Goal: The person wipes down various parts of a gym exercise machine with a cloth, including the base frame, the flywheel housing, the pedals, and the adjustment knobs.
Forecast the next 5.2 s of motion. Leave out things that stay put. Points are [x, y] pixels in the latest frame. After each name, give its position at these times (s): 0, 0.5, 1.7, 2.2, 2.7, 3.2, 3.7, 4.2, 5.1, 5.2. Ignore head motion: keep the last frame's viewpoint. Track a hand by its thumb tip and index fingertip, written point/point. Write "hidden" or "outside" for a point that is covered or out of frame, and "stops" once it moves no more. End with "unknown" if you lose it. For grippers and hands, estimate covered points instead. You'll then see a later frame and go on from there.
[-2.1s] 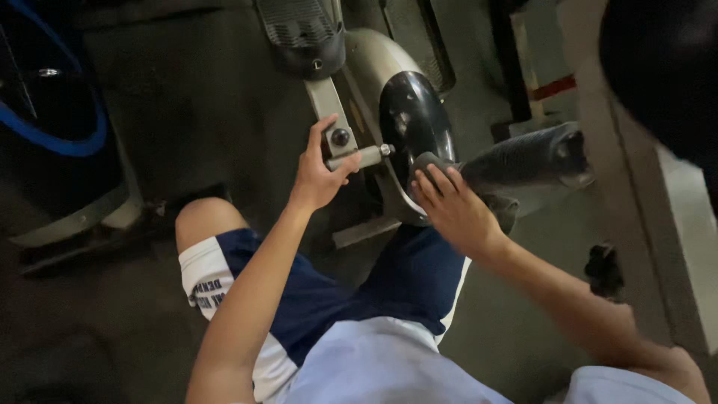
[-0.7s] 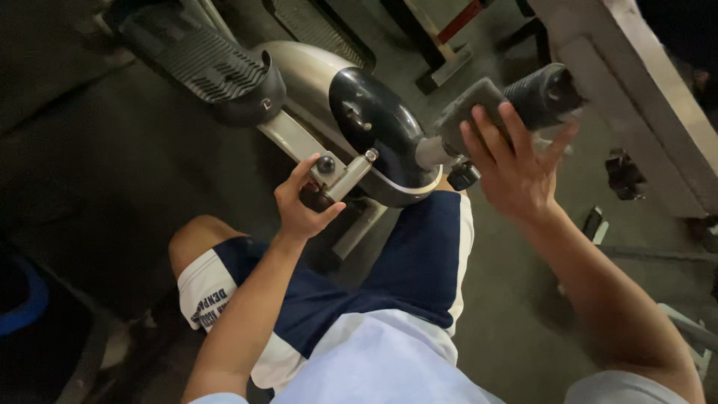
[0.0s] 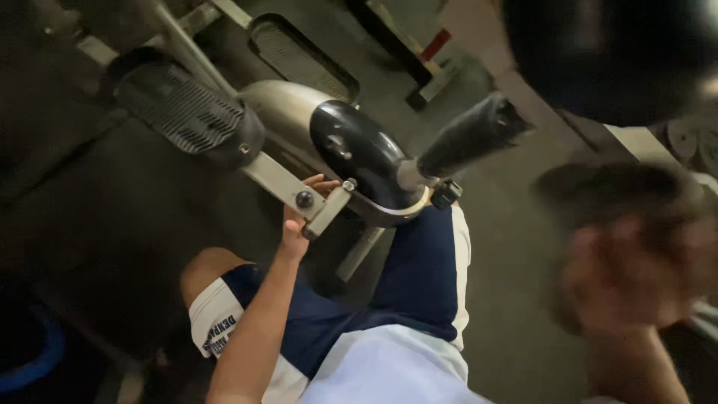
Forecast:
gray cleaning cloth: [606, 213] [567, 183] [645, 167] [609, 143] [542, 193] [427, 185] [372, 184] [365, 178] [270, 197] [268, 180]
left hand: [290, 222]/[321, 173] [321, 264]/[313, 182] [347, 198]/[343, 190] [351, 197]/[346, 192] [346, 196]/[344, 191] [350, 192]/[345, 190] [380, 214]/[341, 214] [411, 230]/[370, 203] [258, 195]/[224, 171] [260, 196]/[226, 171]
right hand: [534, 236]/[550, 209] [548, 229]/[538, 200] [562, 160]/[547, 134] [558, 180]/[530, 148] [515, 226]/[499, 213] [434, 212]/[417, 204] [388, 198]/[371, 183] [366, 196]/[355, 176] [295, 191]/[264, 178] [292, 183]/[261, 166]

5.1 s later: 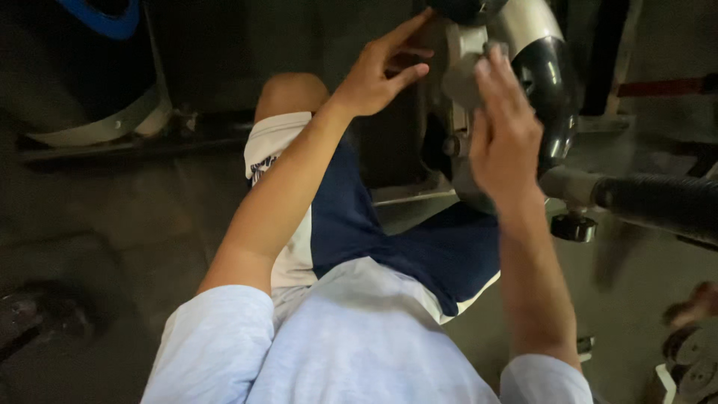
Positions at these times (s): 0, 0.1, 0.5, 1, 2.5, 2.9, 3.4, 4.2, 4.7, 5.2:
gray cleaning cloth: [471, 81] [483, 62] [511, 101] [529, 150] [453, 123] [449, 129] [445, 107] [445, 77] [447, 55] [445, 102]
left hand: [428, 68]/[427, 13] [428, 72]/[428, 15] [442, 88]/[433, 56] unknown
right hand: [493, 98]/[495, 57] [495, 88]/[500, 42] [517, 124]/[526, 93] [536, 179]/[555, 150] [451, 165]/[440, 135] [436, 165]/[430, 135] [437, 145]/[431, 114] [434, 112]/[431, 80] [430, 91]/[431, 62] [434, 138]/[430, 109]

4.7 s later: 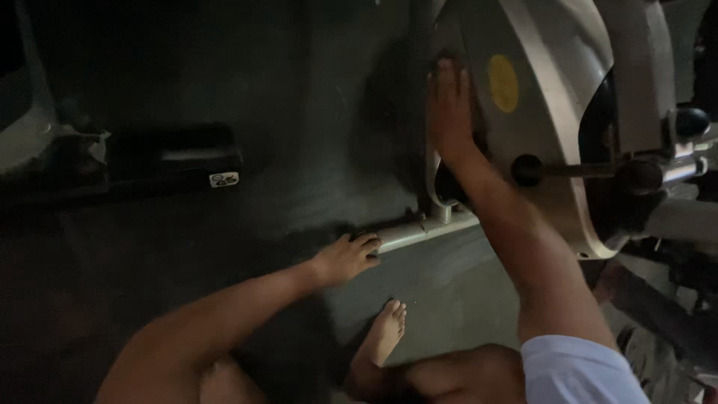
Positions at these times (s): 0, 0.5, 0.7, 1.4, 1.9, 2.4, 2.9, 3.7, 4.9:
gray cleaning cloth: [447, 67] [447, 123] [436, 142] [430, 161] [449, 136] [465, 127] [459, 122] [452, 79] [460, 165]
left hand: [358, 265]/[376, 259] [364, 267]/[384, 238] [377, 273]/[401, 229] [378, 266]/[396, 238] [378, 263]/[394, 244] [372, 253]/[384, 231] [458, 205]/[442, 179] [427, 231]/[445, 173] [433, 230]/[439, 188]
right hand: [423, 109]/[426, 75] [433, 166]/[428, 131] [426, 197]/[418, 148] [429, 207]/[419, 163] [430, 174]/[432, 142] [454, 164]/[450, 135] [448, 164]/[447, 130] [428, 116]/[425, 84] [456, 209]/[454, 175]

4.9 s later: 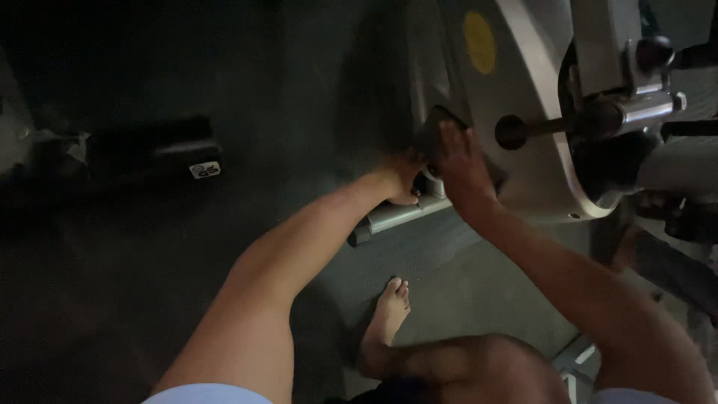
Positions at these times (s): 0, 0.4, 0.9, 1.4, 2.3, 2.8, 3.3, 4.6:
gray cleaning cloth: [444, 130] [441, 92] [435, 23] [415, 64] [442, 124] [480, 178] [537, 183] outside
left hand: [423, 200]/[427, 157] [420, 202]/[428, 159] [410, 201]/[428, 156] [406, 202]/[428, 156] [408, 206]/[421, 171] [447, 177]/[457, 123] [528, 155]/[553, 107] [535, 130]/[510, 118]
right hand: [444, 176]/[439, 141] [431, 140]/[430, 104] [421, 56]/[421, 23] [408, 91]/[401, 64] [429, 156]/[430, 127] [494, 204]/[491, 184] [545, 201]/[542, 193] [635, 19]/outside

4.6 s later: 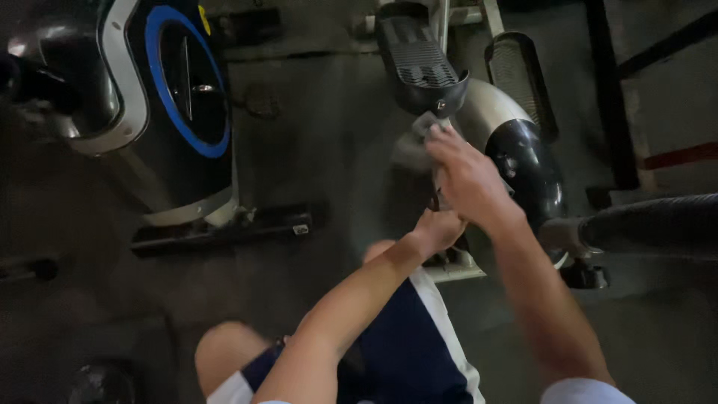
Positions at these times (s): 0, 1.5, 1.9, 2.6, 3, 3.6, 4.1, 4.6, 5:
gray cleaning cloth: [418, 146] [426, 129] [411, 146] [423, 176] [399, 144] [404, 135] [408, 150] [408, 133] [410, 136]
left hand: [474, 213]/[467, 206] [412, 97]/[389, 50] [414, 102]/[389, 54] [405, 91]/[386, 52] [406, 91]/[385, 51] [403, 98]/[387, 51] [397, 93]/[388, 52] stops
right hand: [442, 160]/[431, 137] [432, 154]/[426, 140] [432, 160]/[423, 140] [432, 196]/[429, 196] [429, 165]/[420, 135] [417, 156]/[397, 135] [427, 177]/[390, 154] [432, 147]/[418, 108] [435, 163]/[398, 137]

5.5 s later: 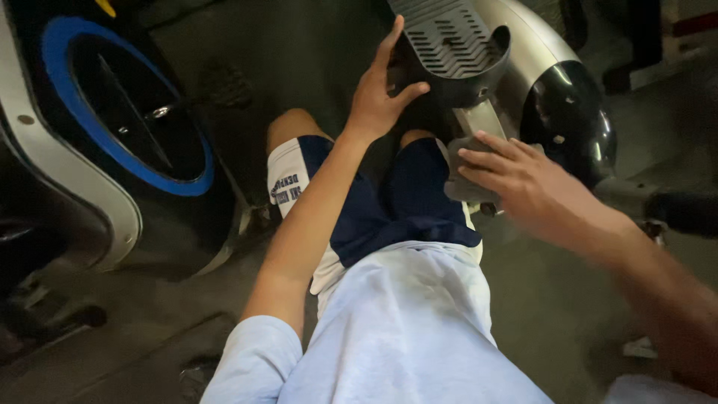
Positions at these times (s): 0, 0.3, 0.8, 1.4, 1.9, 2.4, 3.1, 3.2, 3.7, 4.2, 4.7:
gray cleaning cloth: [471, 171] [493, 182] [514, 194] [507, 194] [575, 75] [509, 55] [493, 72] [496, 77] [444, 80] [406, 67] [395, 40]
left hand: [426, 86]/[398, 21] [426, 88]/[401, 21] [429, 86]/[402, 20] [447, 89]/[396, 18] [449, 84]/[401, 14] [441, 77]/[410, 6] [443, 84]/[391, 15] [441, 84]/[389, 19] [425, 84]/[380, 23] [344, 117]/[333, 91] [306, 120]/[303, 103]
right hand: [503, 200]/[460, 173] [523, 207]/[485, 199] [493, 233]/[507, 205] [504, 234]/[513, 191] [562, 97]/[573, 66] [512, 46]/[525, 11] [498, 85]/[527, 29] [493, 96]/[527, 36] [463, 114]/[459, 55] [421, 109]/[391, 77] [406, 94]/[389, 64]

